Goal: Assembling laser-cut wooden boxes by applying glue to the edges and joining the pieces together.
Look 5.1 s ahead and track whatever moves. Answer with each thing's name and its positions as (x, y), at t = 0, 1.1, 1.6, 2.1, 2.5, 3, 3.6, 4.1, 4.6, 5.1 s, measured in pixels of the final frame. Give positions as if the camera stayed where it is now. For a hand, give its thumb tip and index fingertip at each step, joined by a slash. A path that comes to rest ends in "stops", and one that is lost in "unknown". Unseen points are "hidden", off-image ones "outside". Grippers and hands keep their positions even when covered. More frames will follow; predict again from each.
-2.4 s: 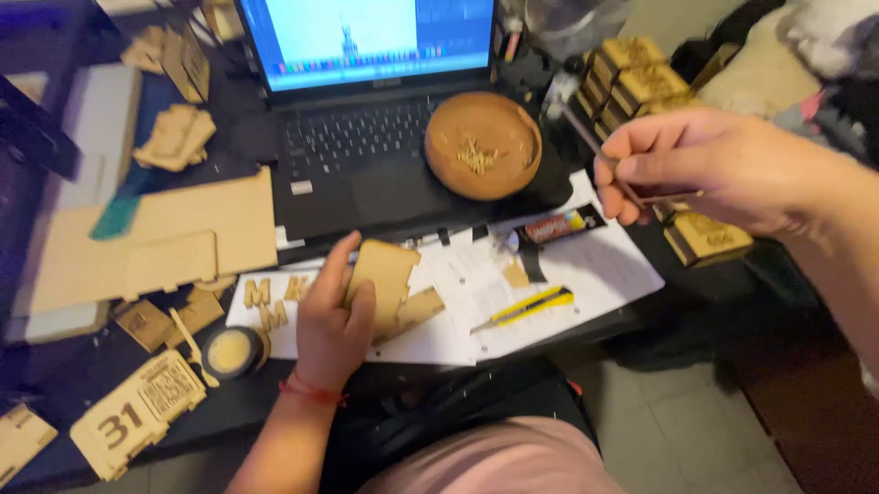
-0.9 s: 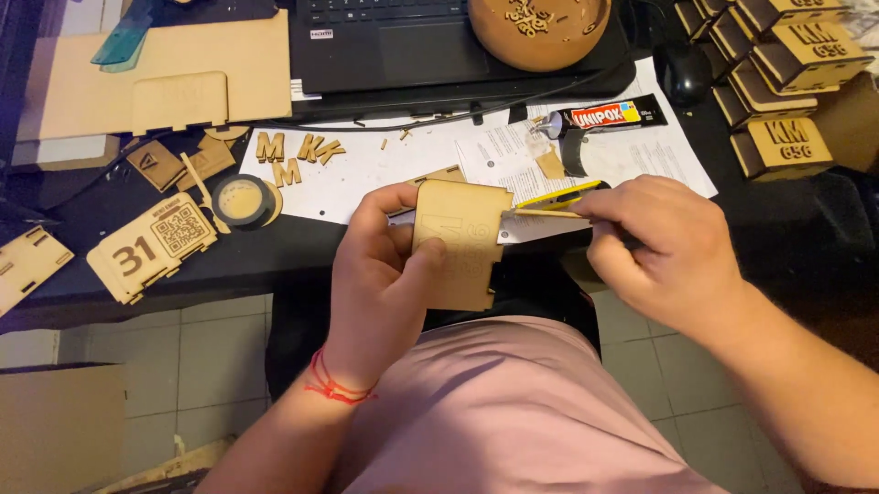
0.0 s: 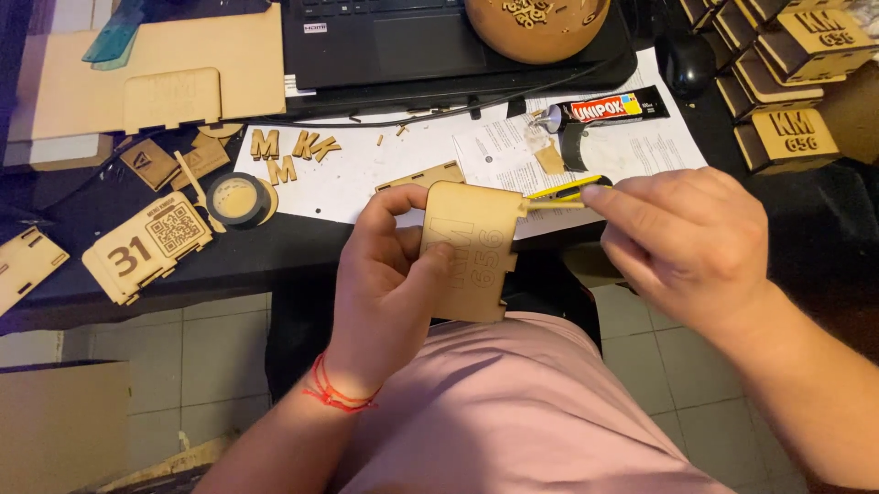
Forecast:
wooden panel engraved KM 656: (468, 252) (478, 259) (485, 259) (484, 260) (487, 258) (486, 243) (494, 246) (496, 250) (498, 254) (494, 258)
thin L-shaped wooden stick: (569, 204) (579, 218) (587, 208) (580, 223) (579, 226) (572, 256) (584, 243) (585, 263) (595, 256) (578, 264)
left hand: (443, 247)/(438, 210) (453, 249)/(445, 214) (455, 249)/(448, 216) (454, 252)/(449, 217) (457, 251)/(452, 218) (460, 241)/(463, 201) (463, 241)/(464, 204) (462, 245)/(468, 209) (462, 250)/(466, 213) (462, 256)/(464, 220)
right hand: (613, 206)/(593, 194) (626, 217)/(604, 205) (634, 209)/(610, 201) (628, 225)/(600, 213) (629, 228)/(599, 217) (610, 260)/(593, 247) (625, 240)/(601, 234) (618, 251)/(595, 247) (650, 251)/(629, 253) (614, 256)/(582, 246)

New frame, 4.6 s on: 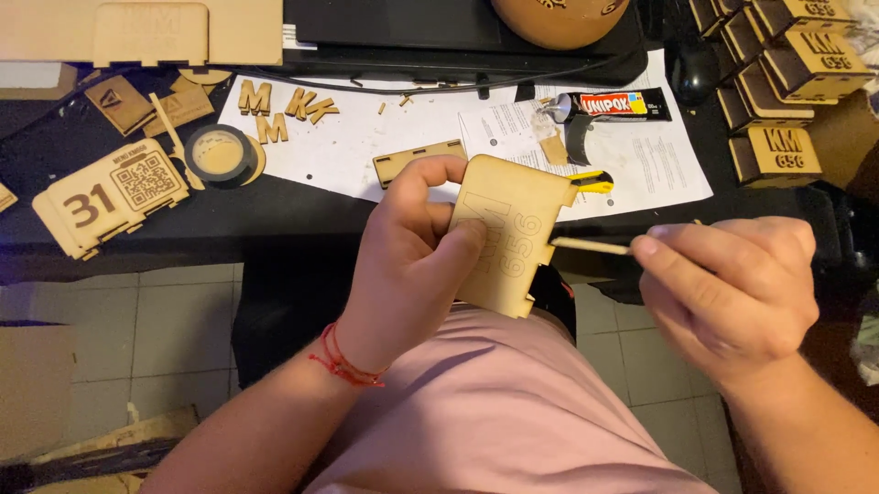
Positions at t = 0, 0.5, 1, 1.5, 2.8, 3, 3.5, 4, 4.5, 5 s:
wooden panel engraved KM 656: (508, 236) (502, 241) (488, 235) (491, 235) (464, 212) (467, 209) (441, 192) (405, 138) (408, 141) (410, 145)
thin L-shaped wooden stick: (604, 247) (580, 256) (561, 250) (573, 251) (540, 269) (532, 274) (566, 223) (567, 129) (561, 115) (647, 19)
left hand: (471, 229)/(477, 190) (469, 235)/(472, 199) (459, 229)/(458, 196) (466, 230)/(462, 195) (438, 208)/(431, 171) (442, 207)/(432, 169) (416, 189)/(403, 151) (384, 138)/(376, 95) (384, 141)/(377, 101) (383, 144)/(376, 103)
right hand: (662, 247)/(640, 247) (616, 251)/(587, 237) (597, 263)/(573, 231) (612, 262)/(580, 234) (574, 278)/(550, 257) (571, 280)/(541, 260) (616, 227)/(578, 207) (587, 142)/(577, 138) (582, 127)/(575, 118) (674, 50)/(660, 36)

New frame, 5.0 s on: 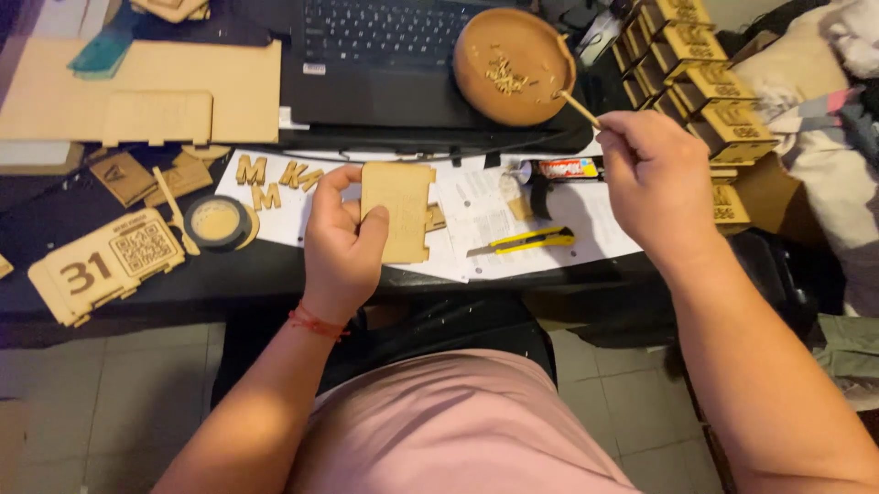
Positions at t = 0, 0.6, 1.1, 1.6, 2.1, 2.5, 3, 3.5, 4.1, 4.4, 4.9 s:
wooden panel engraved KM 656: (396, 213) (394, 215) (410, 214) (447, 202) (452, 200) (460, 201) (446, 198) (382, 199) (422, 213) (456, 226) (478, 245)
thin L-shaped wooden stick: (585, 113) (647, 122) (734, 136) (571, 246) (546, 262) (530, 271) (551, 259) (541, 203) (519, 214) stops
yellow utility knife: (526, 242) (526, 242) (526, 242) (526, 242) (526, 242) (526, 242) (526, 242) (526, 242) (538, 234) (526, 271) (498, 297)
left hand: (371, 212)/(365, 178) (379, 213)/(370, 186) (391, 211)/(378, 176) (421, 209)/(407, 164) (424, 204)/(410, 158) (429, 206)/(417, 159) (421, 198)/(406, 161) (360, 196)/(350, 161) (394, 207)/(384, 164) (419, 221)/(412, 176) (442, 235)/(444, 192)
right hand: (609, 135)/(596, 125) (733, 27)/(712, 17) (654, 156)/(635, 147) (544, 264)/(536, 253) (555, 263)/(547, 252) (552, 266)/(544, 254) (573, 255)/(564, 253) (545, 210)/(540, 196) (533, 240)/(530, 225) (542, 270)/(515, 268) (513, 303)/(503, 309)

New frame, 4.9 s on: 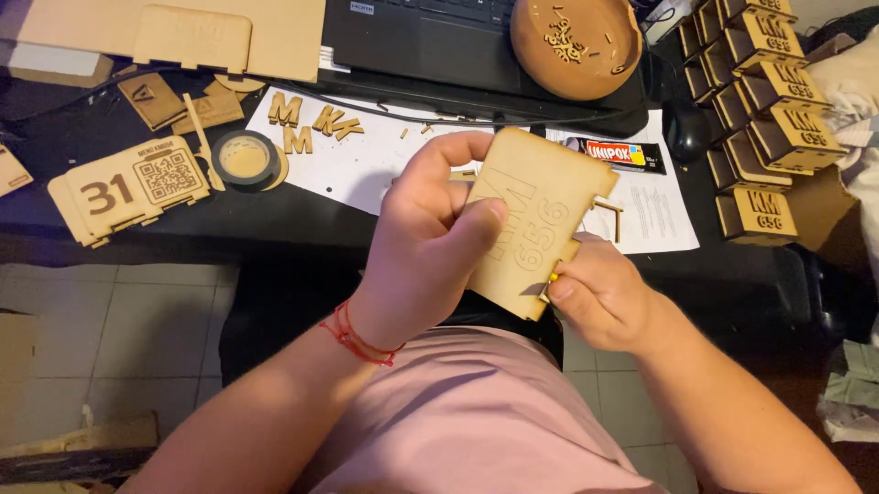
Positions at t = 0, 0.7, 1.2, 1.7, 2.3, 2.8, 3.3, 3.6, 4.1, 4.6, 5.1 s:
wooden panel engraved KM 656: (533, 222) (556, 234) (566, 227) (566, 230) (571, 237) (587, 247) (572, 237) (571, 241) (575, 252) stops
yellow utility knife: (554, 281) (590, 288) (580, 318) (576, 320) (584, 320) hidden hidden hidden hidden hidden hidden
left hand: (497, 206)/(503, 160) (519, 218)/(527, 161) (526, 213)/(530, 158) (526, 214)/(535, 157) (534, 225)/(541, 171) (543, 230)/(551, 177) (536, 222)/(540, 170) (534, 223)/(544, 174) (541, 228)/(553, 187) stops
right hand: (558, 289)/(540, 295) (606, 292)/(591, 286) (581, 309)/(573, 297) (584, 301)/(567, 295) (581, 306)/(568, 301) (602, 290)/(594, 283) (625, 287)/(611, 279) (612, 276)/(603, 264) (596, 285)/(585, 269) (610, 308)/(598, 304) (603, 291)/(595, 273)

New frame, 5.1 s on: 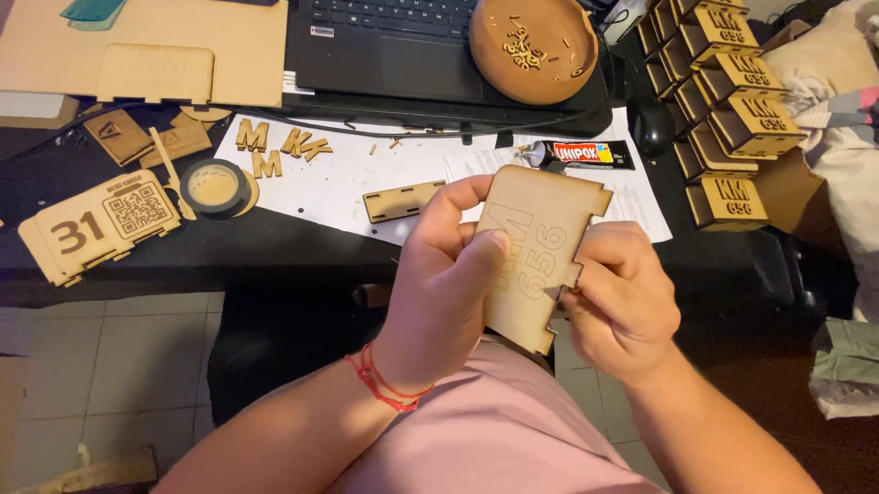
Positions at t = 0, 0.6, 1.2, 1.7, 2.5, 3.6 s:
yellow utility knife: hidden (553, 286) (556, 288) (558, 289) (573, 284) (642, 352)
left hand: (497, 237)/(507, 191) (494, 234)/(519, 199) (502, 236)/(530, 209) (501, 238)/(530, 206) (489, 238)/(497, 192) (493, 257)/(481, 204)
right hand: (566, 290)/(558, 272) (558, 288)/(539, 267) (551, 309)/(539, 297) (564, 297)/(543, 272) (588, 291)/(565, 265) (580, 302)/(550, 334)

